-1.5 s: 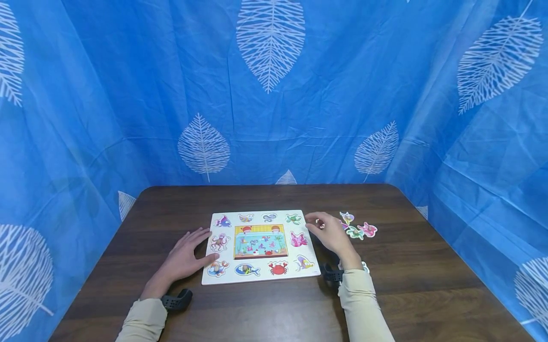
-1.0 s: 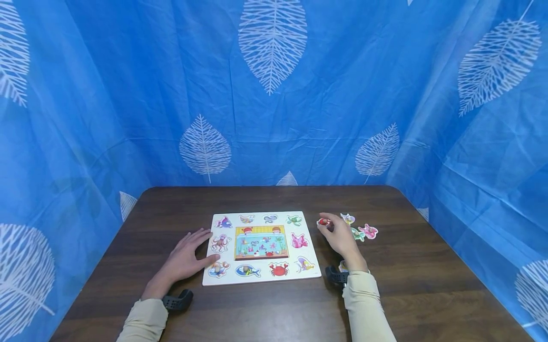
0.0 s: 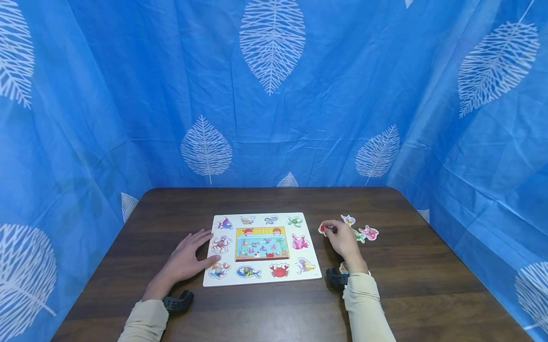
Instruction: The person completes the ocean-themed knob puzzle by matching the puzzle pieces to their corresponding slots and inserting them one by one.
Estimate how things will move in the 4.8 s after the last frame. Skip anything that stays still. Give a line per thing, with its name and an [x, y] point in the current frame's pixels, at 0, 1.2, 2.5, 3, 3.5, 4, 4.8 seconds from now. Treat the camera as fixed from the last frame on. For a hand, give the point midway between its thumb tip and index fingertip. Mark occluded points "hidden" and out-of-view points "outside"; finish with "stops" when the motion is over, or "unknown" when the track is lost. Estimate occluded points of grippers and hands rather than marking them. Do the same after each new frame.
red crab puzzle piece: [326, 229] [325, 235] [319, 237] [307, 244] [291, 255] [279, 269] [277, 271]
right hand: [328, 228] [329, 237] [323, 241] [310, 247] [296, 258] [283, 273] [281, 275]

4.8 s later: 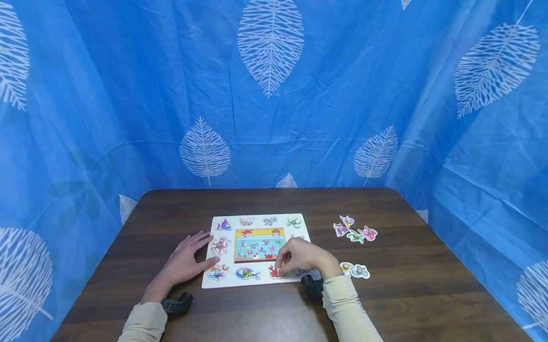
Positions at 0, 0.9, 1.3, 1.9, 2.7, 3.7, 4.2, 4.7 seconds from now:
yellow and purple angelfish puzzle piece: [347, 220] [347, 220] [347, 220] [347, 220] [347, 221] [340, 227] [339, 226] [334, 230]
right hand: [280, 275] [287, 268] [299, 251] [318, 233] [350, 221] [346, 228] [346, 226] [341, 232]

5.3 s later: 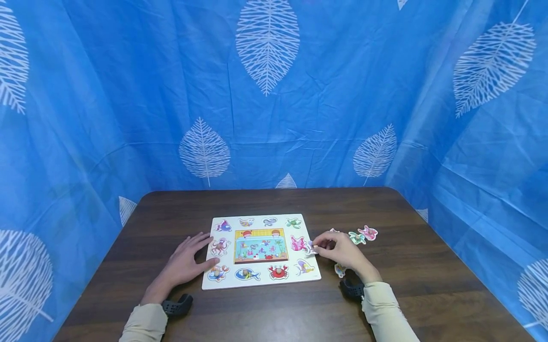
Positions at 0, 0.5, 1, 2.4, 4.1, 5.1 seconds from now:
yellow and purple angelfish puzzle piece: [312, 250] [303, 265] stops
right hand: [316, 250] [309, 266] [307, 268] [310, 261] [374, 226] [371, 233]

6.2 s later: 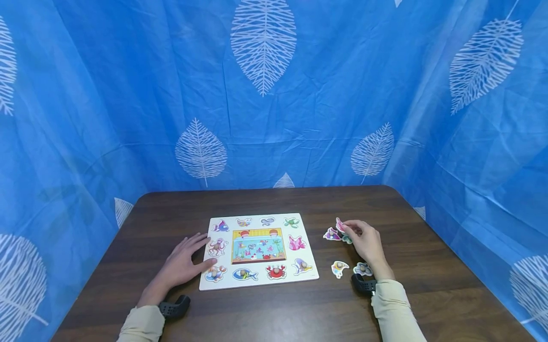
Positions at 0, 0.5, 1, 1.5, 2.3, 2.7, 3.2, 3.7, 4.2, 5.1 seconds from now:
pink coral puzzle piece: [342, 226] [325, 228] [307, 236] [295, 244] [295, 243] stops
right hand: [346, 226] [330, 229] [311, 239] [297, 248] [295, 244] [296, 241] [294, 241] [295, 241] [295, 241] [300, 235]

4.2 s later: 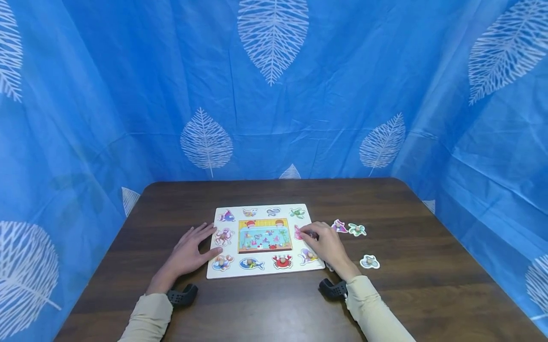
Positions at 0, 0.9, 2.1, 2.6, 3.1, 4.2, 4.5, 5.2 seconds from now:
right hand: [301, 234] [307, 228] [331, 220] [344, 218] [359, 216] [360, 229] [361, 228] [358, 222]

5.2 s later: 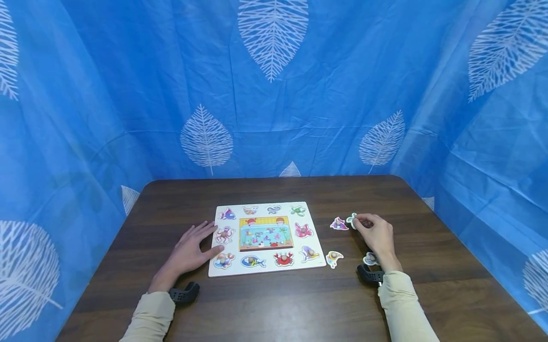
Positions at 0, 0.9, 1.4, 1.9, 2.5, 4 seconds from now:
green turtle puzzle piece: [353, 220] [343, 214] [336, 212] [328, 211] [319, 210] [295, 209]
right hand: [359, 220] [349, 215] [342, 212] [334, 210] [325, 208] [301, 209]

